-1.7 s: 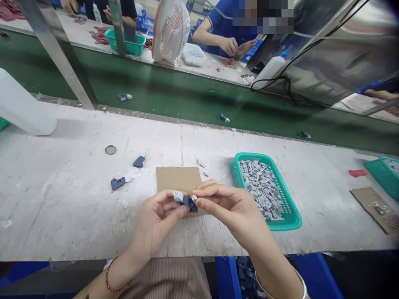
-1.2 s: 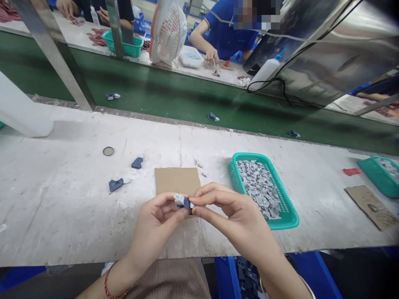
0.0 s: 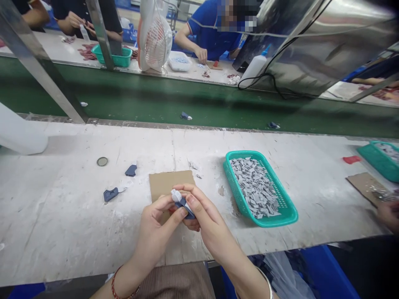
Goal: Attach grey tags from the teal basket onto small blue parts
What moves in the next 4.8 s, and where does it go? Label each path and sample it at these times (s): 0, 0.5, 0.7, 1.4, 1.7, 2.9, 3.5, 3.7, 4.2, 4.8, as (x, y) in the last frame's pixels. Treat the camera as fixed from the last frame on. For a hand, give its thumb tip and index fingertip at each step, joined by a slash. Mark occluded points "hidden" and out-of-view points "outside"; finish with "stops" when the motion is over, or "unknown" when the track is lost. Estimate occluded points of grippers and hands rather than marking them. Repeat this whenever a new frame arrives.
blue part with white tip: (183, 205) (162, 175) (141, 136) (87, 115) (53, 102) stops
blue part with white tip: (186, 116) (186, 116) (186, 116) (186, 116) (177, 109) (137, 205) (162, 208) (161, 209) (162, 221) (174, 217)
small grey tag: hidden hidden hidden hidden (209, 198) (174, 204) (177, 205) (176, 209) (179, 220) (162, 198)
left hand: (186, 205)/(189, 196) (173, 178)/(169, 166) (153, 138)/(147, 131) (147, 112)/(148, 106) (161, 117)/(164, 115) (145, 206)/(145, 202) (175, 209)/(175, 202) (175, 211)/(175, 204) (178, 219)/(177, 209) (183, 214)/(186, 208)
right hand: (188, 193)/(175, 191) (233, 181)/(221, 177) (244, 171)/(237, 168) (224, 193)/(219, 196) (215, 206)/(207, 205) (177, 204)/(172, 206) (180, 207)/(177, 204) (178, 209)/(172, 208) (178, 214)/(180, 212) (181, 201)/(167, 197)

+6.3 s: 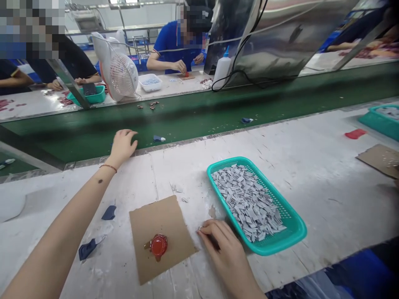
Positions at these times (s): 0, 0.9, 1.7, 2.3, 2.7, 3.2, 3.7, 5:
blue part with white tip: (89, 162) outside outside outside outside hidden hidden hidden
blue part with white tip: (159, 139) (102, 207) (82, 293) outside outside outside outside (99, 150)
small grey tag: (199, 229) (195, 233) (144, 249) (133, 278) (141, 284) hidden hidden hidden
left hand: (136, 141)/(138, 135) (118, 197)/(122, 192) (129, 270)/(131, 259) (144, 278)/(144, 264) (143, 280)/(144, 268) (149, 271)/(148, 258) (156, 268)/(162, 252) (136, 141)/(137, 136)
right hand: (203, 230)/(203, 238) (199, 235)/(194, 231) (144, 248)/(142, 249) (135, 275)/(131, 275) (133, 280)/(132, 274) (134, 258)/(132, 258) (151, 248)/(141, 235) (228, 184)/(221, 178)

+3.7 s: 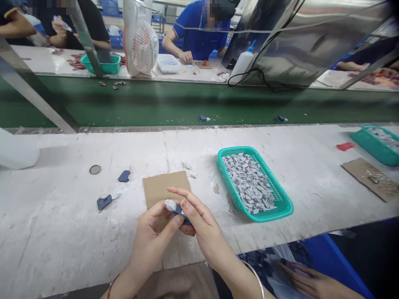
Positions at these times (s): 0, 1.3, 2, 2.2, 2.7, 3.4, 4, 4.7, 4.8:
blue part with white tip: (178, 212) (24, 120) stops
blue part with white tip: (204, 119) (204, 119) (185, 112) (180, 124) (144, 190) (137, 215) (142, 213) (149, 214) (148, 215)
small grey tag: hidden hidden (235, 165) (210, 190) (198, 196) (171, 203) (167, 204) (163, 213) (162, 214)
left hand: (185, 214)/(187, 205) (154, 117)/(155, 113) (171, 117)/(175, 119) (166, 134)/(169, 134) (149, 193)/(151, 188) (146, 218)/(147, 211) (152, 217)/(153, 210) (163, 218)/(162, 209) (162, 218)/(163, 209)
right hand: (182, 198)/(168, 191) (237, 168)/(231, 163) (237, 166)/(231, 167) (217, 187)/(209, 192) (203, 194)/(199, 196) (177, 203)/(171, 203) (169, 204)/(165, 206) (167, 213)/(160, 214) (166, 215)/(160, 217)

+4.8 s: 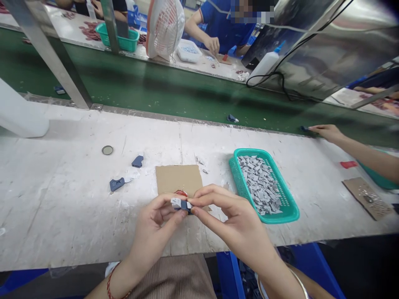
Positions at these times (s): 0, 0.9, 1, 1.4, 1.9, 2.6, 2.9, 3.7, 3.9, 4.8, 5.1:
blue part with white tip: (182, 204) (198, 207) (201, 203) (172, 167) (159, 110) (167, 97) stops
blue part with white tip: (233, 119) (233, 119) (233, 119) (233, 119) (233, 119) (224, 109) (221, 105) (169, 185) (159, 195) (163, 201) (180, 201)
small grey tag: (189, 205) (171, 183) (169, 181) (163, 173) hidden hidden hidden hidden hidden hidden hidden
small grey tag: hidden hidden hidden hidden hidden (211, 191) (215, 194) (206, 195) (190, 197) (188, 193) (190, 199)
left hand: (187, 209)/(187, 200) (198, 207)/(200, 199) (198, 202)/(201, 195) (170, 166)/(166, 161) (158, 115)/(156, 108) (194, 114)/(199, 111) (197, 110)/(197, 111) (161, 185)/(159, 179) (156, 196)/(155, 190) (167, 204)/(167, 198) (184, 203)/(183, 196)
right hand: (193, 206)/(187, 207) (199, 193)/(184, 193) (206, 190)/(184, 187) (261, 169)/(252, 168) (262, 166)/(257, 166) (229, 199)/(215, 192) (219, 198)/(215, 195) (210, 196)/(204, 194) (194, 197)/(186, 196) (188, 196)/(185, 193) (191, 201)/(188, 197)

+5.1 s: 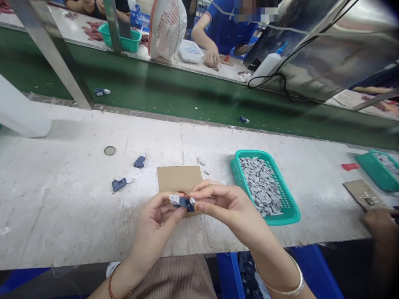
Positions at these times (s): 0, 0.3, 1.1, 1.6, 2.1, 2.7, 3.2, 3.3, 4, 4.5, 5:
blue part with white tip: (183, 203) (182, 204) (186, 209) (198, 208) (195, 182) (163, 102) (151, 98) stops
blue part with white tip: (244, 120) (244, 120) (244, 120) (244, 120) (244, 120) (244, 120) (244, 120) (244, 120) (250, 89) (192, 137) (162, 193)
small grey tag: (193, 201) (190, 204) (195, 208) (197, 211) (176, 184) hidden hidden hidden hidden hidden hidden
small grey tag: hidden hidden hidden hidden hidden hidden hidden hidden (212, 195) (221, 190) (217, 191)
left hand: (186, 205)/(185, 197) (188, 207)/(186, 199) (191, 208)/(193, 203) (194, 207)/(196, 199) (176, 178)/(177, 173) (158, 109)/(154, 103) (169, 104)/(167, 99) (180, 108)/(180, 103) (186, 100)/(186, 101) (165, 139)/(166, 135) (166, 192)/(162, 188)
right hand: (193, 203)/(190, 199) (190, 206)/(185, 203) (190, 197)/(179, 197) (199, 192)/(181, 194) (254, 174)/(245, 171) (257, 171)/(249, 171) (236, 200)/(231, 207) (231, 198)/(230, 206) (218, 196)/(211, 196) (227, 195)/(218, 188) (223, 194)/(216, 191)

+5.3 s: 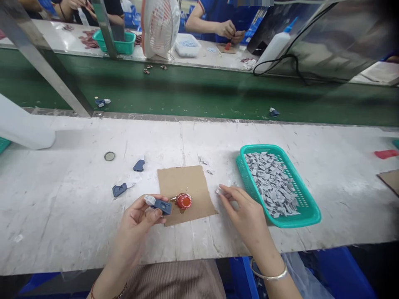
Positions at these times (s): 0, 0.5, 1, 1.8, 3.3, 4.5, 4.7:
blue part with white tip: (159, 204) (155, 213) (163, 211) (177, 213) (161, 130) (145, 99) (145, 99)
blue part with white tip: (274, 111) (274, 111) (274, 111) (274, 111) (274, 111) (226, 100) (237, 95)
small grey tag: (218, 190) (182, 200) (185, 202) (186, 214) hidden hidden hidden
left hand: (162, 206)/(160, 198) (161, 214)/(160, 205) (170, 213)/(170, 204) (185, 216)/(185, 207) (163, 133)/(154, 123) (207, 111)/(210, 110) (206, 105)/(203, 106)
right hand: (222, 194)/(217, 189) (187, 202)/(180, 203) (188, 202)/(183, 202) (188, 215)/(184, 215) (264, 166)/(255, 167) (232, 203)/(225, 203) (230, 203)/(223, 203)

